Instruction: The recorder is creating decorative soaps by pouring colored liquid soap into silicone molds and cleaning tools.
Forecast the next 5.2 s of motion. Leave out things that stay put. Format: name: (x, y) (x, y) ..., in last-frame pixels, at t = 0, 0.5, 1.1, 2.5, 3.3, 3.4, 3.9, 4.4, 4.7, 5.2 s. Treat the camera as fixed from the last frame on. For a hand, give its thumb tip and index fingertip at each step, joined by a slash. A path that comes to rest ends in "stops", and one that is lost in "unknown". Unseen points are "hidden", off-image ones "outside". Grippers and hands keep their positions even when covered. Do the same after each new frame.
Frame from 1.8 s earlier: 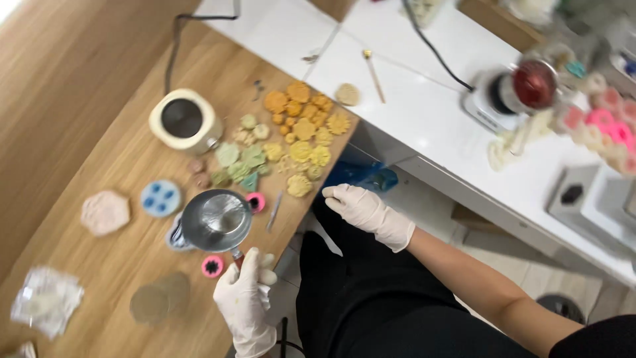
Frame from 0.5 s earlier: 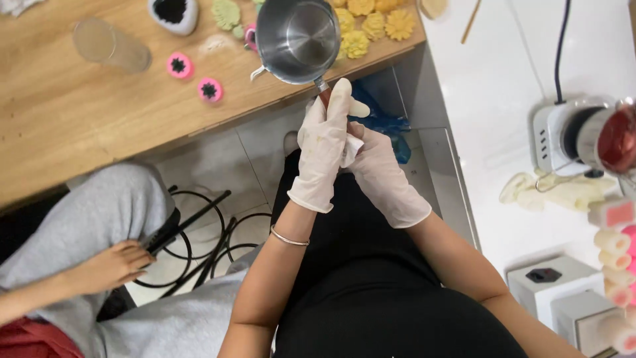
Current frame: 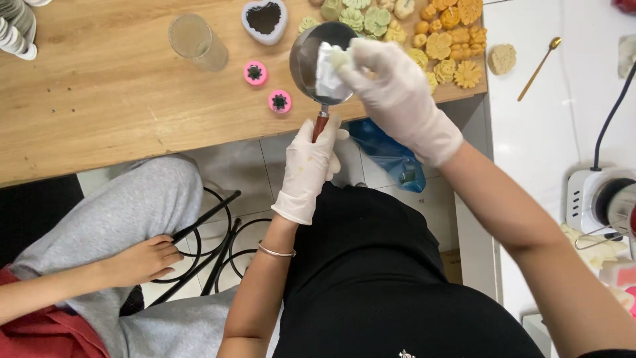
small steel pot with wooden handle: (323, 64) (315, 52) (317, 56) (346, 70) (342, 79) (342, 79) (347, 82) (307, 30) (305, 25) (285, 22)
crumpled white tissue: (331, 70) (336, 57) (341, 42) (330, 94) (369, 52) (369, 51) (353, 36) (338, 21) (322, 51) (373, 46)
left hand: (336, 116)/(338, 134) (320, 137)/(329, 113) (329, 117)/(333, 123) (344, 132)/(349, 146) (325, 128)/(311, 168) (326, 124)/(313, 164) (335, 129)/(322, 164) (328, 93)/(339, 123) (330, 115)/(331, 80) (304, 77)/(317, 104)
right hand: (344, 75)/(346, 55) (332, 72)/(331, 63) (347, 63)/(344, 44) (337, 105)/(336, 100) (375, 75)/(376, 63) (363, 74)/(380, 68) (351, 61)/(354, 54) outside/(358, 15) (324, 29)/(342, 36) (380, 49)/(385, 34)

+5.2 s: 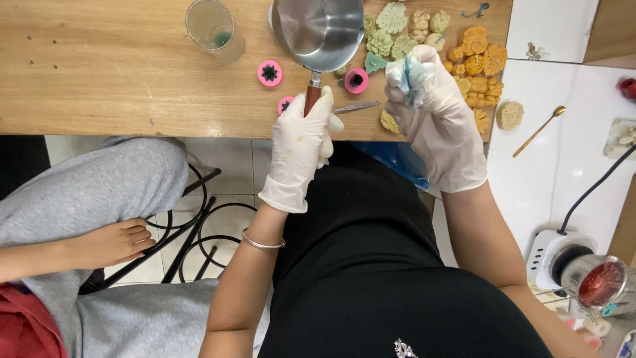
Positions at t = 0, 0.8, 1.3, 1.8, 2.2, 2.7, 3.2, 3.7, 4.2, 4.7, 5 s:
small steel pot with wooden handle: (318, 28) (330, 63) (354, 62) (348, 61) (356, 74) (349, 72) (349, 74) (350, 100) (355, 72) (342, 53) (351, 75)
crumpled white tissue: (408, 78) (320, 84) (348, 89) (362, 53) (393, 81) (347, 101) (442, 72) (334, 77) (362, 98) (439, 64) (359, 103)
left hand: (326, 88)/(331, 116) (331, 157)/(345, 130) (360, 145)/(365, 138) (357, 139)/(338, 140) (343, 140)/(330, 145) (344, 135)/(329, 144) (338, 125)/(340, 160) (344, 152)/(337, 179) (347, 146)/(343, 141) (338, 144)/(347, 122) (333, 149)/(340, 136)
right hand: (417, 83)/(421, 68) (338, 81)/(330, 75) (337, 80)/(334, 69) (368, 44)/(361, 58) (396, 51)/(393, 57) (343, 100)/(354, 106) (428, 83)/(431, 73) (361, 87)/(353, 76) (346, 101)/(351, 96) (438, 52)/(446, 60) (353, 108)/(358, 104)

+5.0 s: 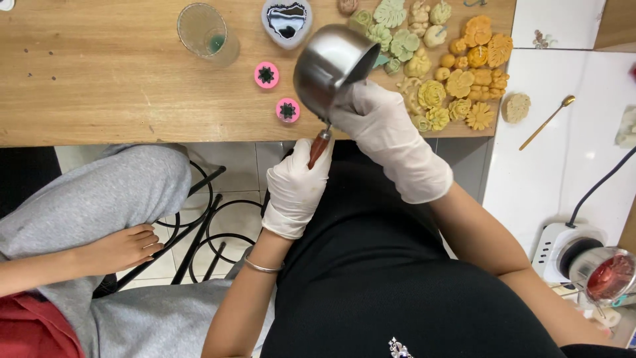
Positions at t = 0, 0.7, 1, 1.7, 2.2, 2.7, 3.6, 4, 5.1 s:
small steel pot with wooden handle: (335, 70) (328, 75) (354, 70) (321, 64) (337, 75) (337, 66) (343, 59) (367, 70) (501, 10)
crumpled white tissue: (344, 99) (321, 108) (356, 110) (399, 107) hidden hidden hidden (379, 101) (533, 141)
left hand: (322, 148)/(327, 135) (320, 159)/(327, 145) (341, 145)/(326, 145) (333, 136)/(339, 158) (343, 162)/(357, 146) (338, 157)/(351, 140) (326, 144)/(344, 121) (341, 147)/(353, 130) (459, 71)/(463, 117)
right hand: (338, 105)/(343, 100) (325, 115)/(324, 105) (364, 102)/(357, 94) (421, 77)/(415, 77) (327, 69)/(320, 62) (328, 73)/(319, 67) (354, 75)/(346, 61) (386, 112)/(382, 97) (543, 144)/(547, 129)

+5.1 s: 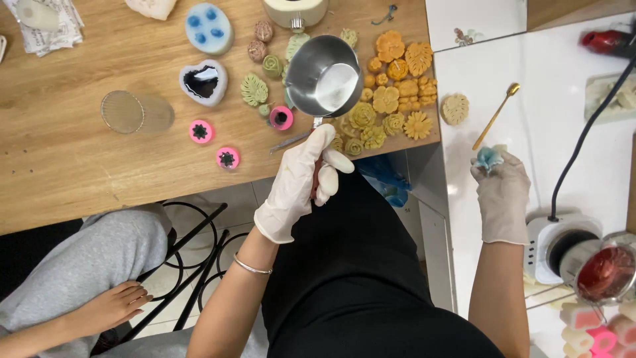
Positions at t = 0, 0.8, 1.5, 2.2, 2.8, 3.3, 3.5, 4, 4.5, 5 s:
small steel pot with wooden handle: (324, 77) (412, 56) (396, 85) outside (291, 26) stops
crumpled white tissue: (488, 159) (477, 141) (477, 141) (477, 141) (477, 141) (477, 141) (477, 141) (477, 141) (477, 141) hidden
left hand: (321, 129)/(341, 169) (375, 110)/(370, 160) (368, 133)/(354, 180) outside/(315, 39) (456, 178)/(429, 162) (426, 207)/(421, 203) (358, 185)/(347, 188) (241, 216)/(249, 225) (234, 209)/(244, 222) (248, 201)/(250, 221)
right hand: (493, 164)/(497, 147) (392, 61)/(394, 18) (368, 88)/(364, 84) (471, 73)/(464, 76) (486, 43)/(489, 3) (424, 72)/(427, 40) (411, 66)/(413, 46) (340, 90)/(335, 46) (342, 120)/(326, 78) (455, 100)/(461, 77)

